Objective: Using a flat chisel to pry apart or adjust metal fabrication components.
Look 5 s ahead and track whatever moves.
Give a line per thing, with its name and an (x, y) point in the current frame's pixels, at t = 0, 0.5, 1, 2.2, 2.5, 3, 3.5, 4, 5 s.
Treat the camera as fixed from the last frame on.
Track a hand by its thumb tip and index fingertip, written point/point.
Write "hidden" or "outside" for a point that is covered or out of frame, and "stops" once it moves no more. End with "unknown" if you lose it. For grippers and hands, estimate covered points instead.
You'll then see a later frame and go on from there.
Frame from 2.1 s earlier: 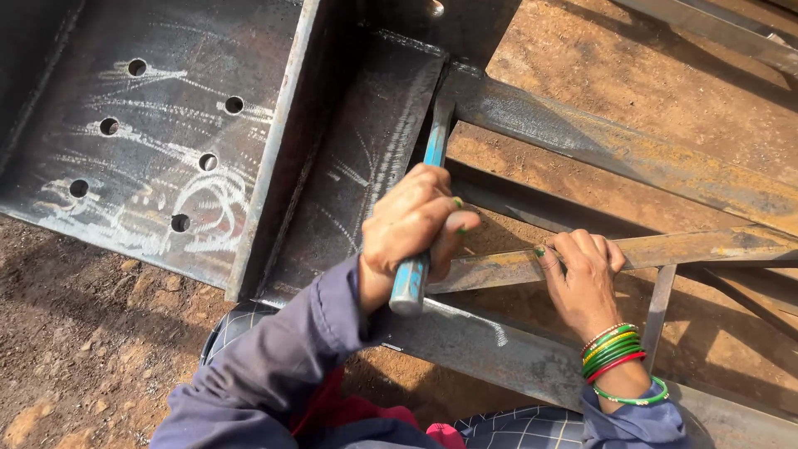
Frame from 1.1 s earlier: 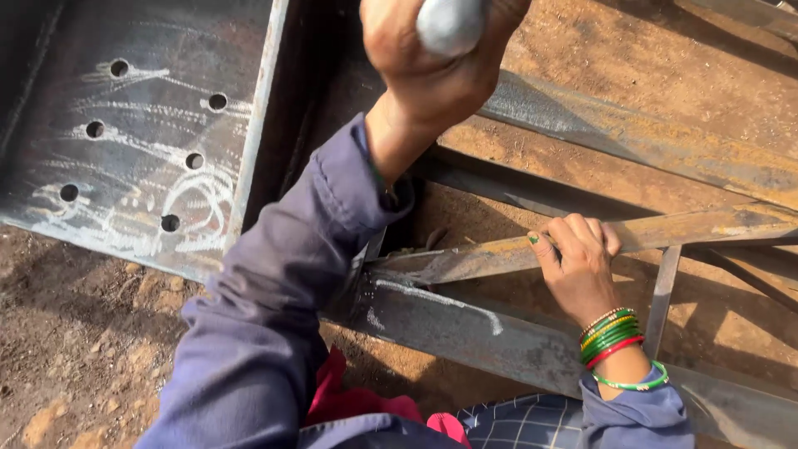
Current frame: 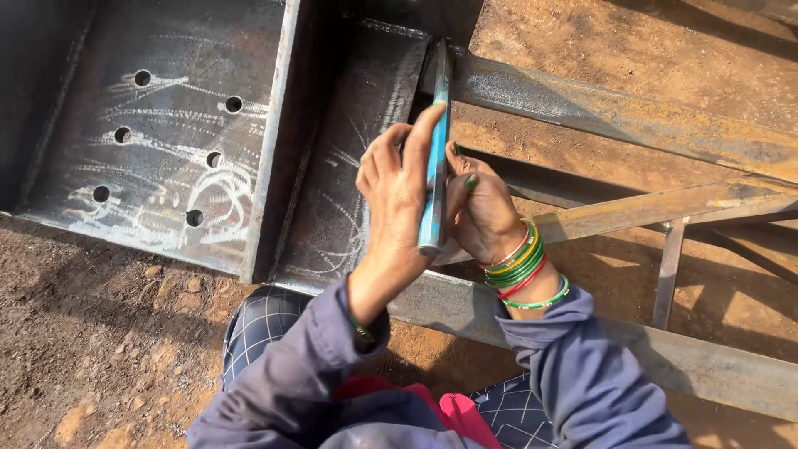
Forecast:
blue-painted flat steel chisel: (438, 140) (443, 158) (433, 191) (461, 130) (473, 129) (466, 161) (478, 130) (470, 139) (430, 160)
left hand: (467, 188)/(445, 117) (300, 148)/(263, 88) (289, 161)/(268, 90) (288, 160)/(264, 96) (285, 158)/(262, 91) (286, 158)/(262, 90) (290, 159)/(267, 94) (291, 159)/(265, 91) (284, 158)/(259, 94)
right hand: (459, 146)/(430, 154) (434, 188)/(435, 168) (432, 231)/(448, 195) (461, 170)/(476, 131) (466, 172)/(477, 132) (462, 180)/(471, 138) (474, 169)/(483, 132) (469, 167)/(478, 128) (441, 178)/(431, 174)

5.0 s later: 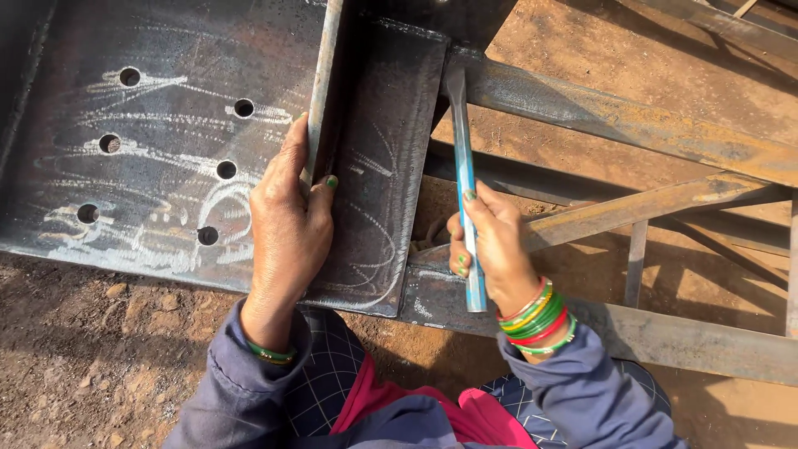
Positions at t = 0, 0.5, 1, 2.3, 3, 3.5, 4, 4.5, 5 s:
blue-painted flat steel chisel: (465, 175) (483, 171) (487, 168) (637, 197) (624, 188) (652, 201) (497, 176) (469, 159) (474, 153)
right hand: (481, 193)/(464, 187) (494, 183)/(484, 182) (497, 178)/(487, 178) (639, 200)/(625, 196) (628, 193)/(615, 188) (647, 203)/(632, 196) (513, 187)/(498, 181) (483, 177)/(472, 181) (481, 158)/(472, 167)

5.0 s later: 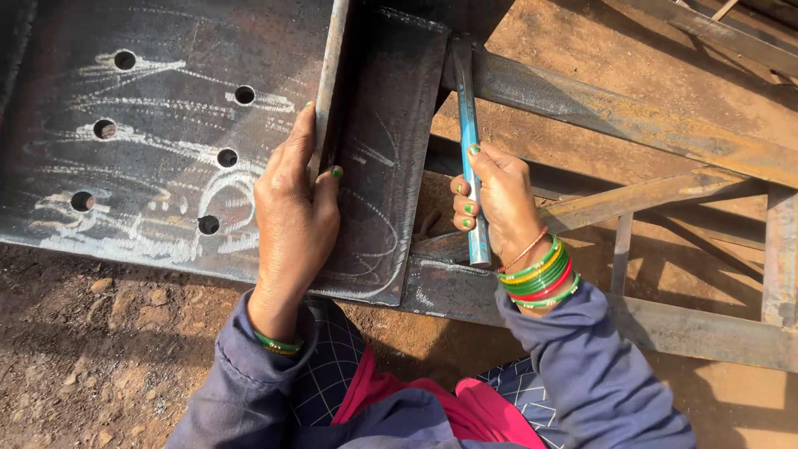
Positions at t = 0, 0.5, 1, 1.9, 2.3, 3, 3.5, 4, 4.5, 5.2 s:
blue-painted flat steel chisel: (469, 143) (477, 153) (482, 187) (463, 271) (445, 216) (485, 247) (470, 281) (480, 318) (523, 384) (636, 418)
left hand: (324, 172)/(305, 101) (327, 175)/(307, 105) (333, 173)/(307, 101) (318, 165)/(279, 116) (303, 178)/(283, 142) (255, 244)/(240, 229) (245, 276)/(236, 261) (308, 295)/(308, 286) (519, 343)/(563, 308) (623, 405)/(629, 393)
right hand: (476, 148)/(467, 158) (477, 166)/(468, 170) (491, 196)/(470, 182) (486, 290)/(459, 268) (462, 232)/(450, 231) (519, 293)/(491, 258) (508, 314)/(483, 281) (517, 361)/(490, 322) (567, 397)/(516, 357) (625, 243)/(616, 241)

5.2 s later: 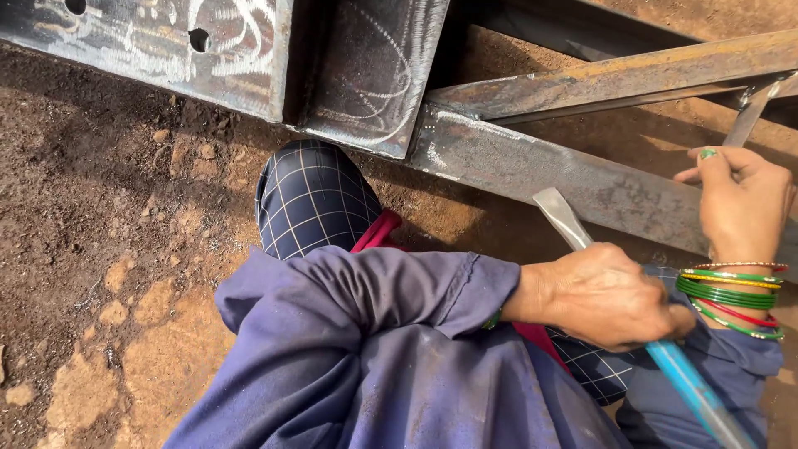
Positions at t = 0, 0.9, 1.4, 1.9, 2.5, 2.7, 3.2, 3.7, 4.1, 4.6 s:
blue-painted flat steel chisel: (656, 345) (610, 203) (627, 187) (626, 227) (585, 198) (608, 219) (630, 276) (578, 208) (576, 215) (582, 207)
left hand: (643, 329)/(655, 318) (599, 213)/(611, 192) (628, 175)/(646, 160) (612, 202)/(638, 189) (590, 182)/(614, 162) (596, 192)/(626, 180) (623, 229)/(641, 218) (588, 193)/(601, 180) (590, 194)/(597, 178) (594, 222)/(595, 187)
right hand: (714, 155)/(703, 156) (696, 151)/(690, 165) (699, 160)/(691, 174) (707, 165)/(700, 176) (706, 163)/(696, 178) (704, 169)/(698, 183) (705, 152)/(698, 175) (706, 159)/(698, 175) (702, 156)/(693, 173) (704, 163)/(696, 178)

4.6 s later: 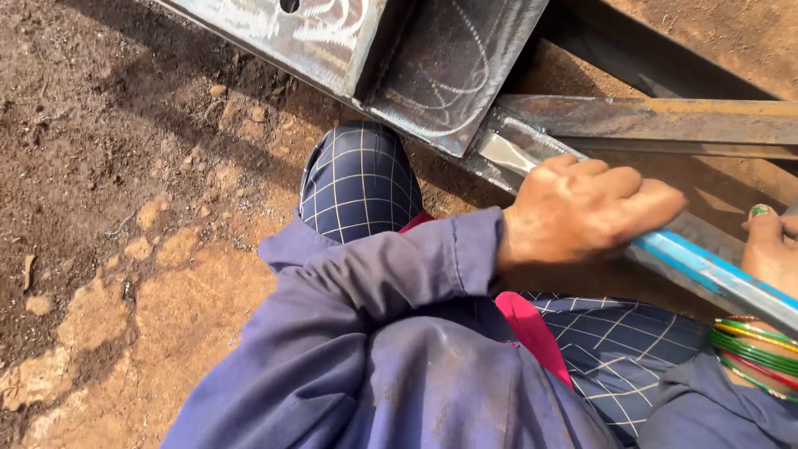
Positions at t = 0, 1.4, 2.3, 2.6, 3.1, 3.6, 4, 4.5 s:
blue-painted flat steel chisel: (651, 241) (196, 197) (153, 144) (119, 187) (206, 232) (243, 199) (295, 288) (340, 290)
left hand: (661, 258)/(670, 223) (348, 149)/(347, 164) (260, 117)/(287, 140) (193, 155)/(246, 172) (311, 185)/(320, 183) (334, 166)/(333, 174) (365, 246)/(355, 227) (415, 274)/(370, 245)
right hand: (762, 224)/(750, 238) (769, 222)/(756, 233) (779, 219)/(763, 230) (779, 214)/(762, 228) (784, 219)/(765, 230) (768, 225)/(752, 236) (770, 234)/(757, 243) (780, 225)/(759, 245)

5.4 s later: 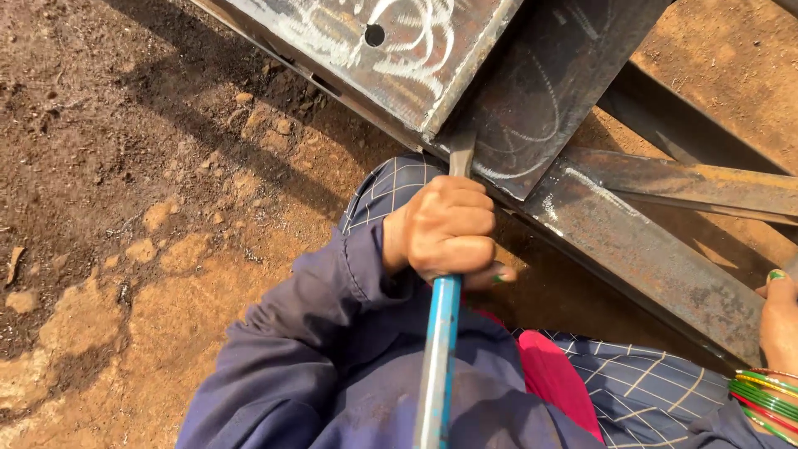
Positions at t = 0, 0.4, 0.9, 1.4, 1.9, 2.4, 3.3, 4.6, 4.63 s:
blue-painted flat steel chisel: (445, 297) (455, 296) (446, 317) (473, 255) (475, 245) (512, 232) (644, 99) outside outside
left hand: (511, 284)/(450, 259) (519, 274)/(464, 257) (522, 280)/(466, 265) (533, 230)/(473, 219) (549, 231)/(494, 205) (595, 236)/(559, 211) (744, 60)/(692, 84) outside outside
right hand: (775, 282)/(750, 298) (775, 283)/(749, 301) (768, 290)/(749, 299) (768, 289)/(749, 298) (760, 296)/(744, 306) (750, 282)/(741, 297) (741, 274)/(737, 288) stops

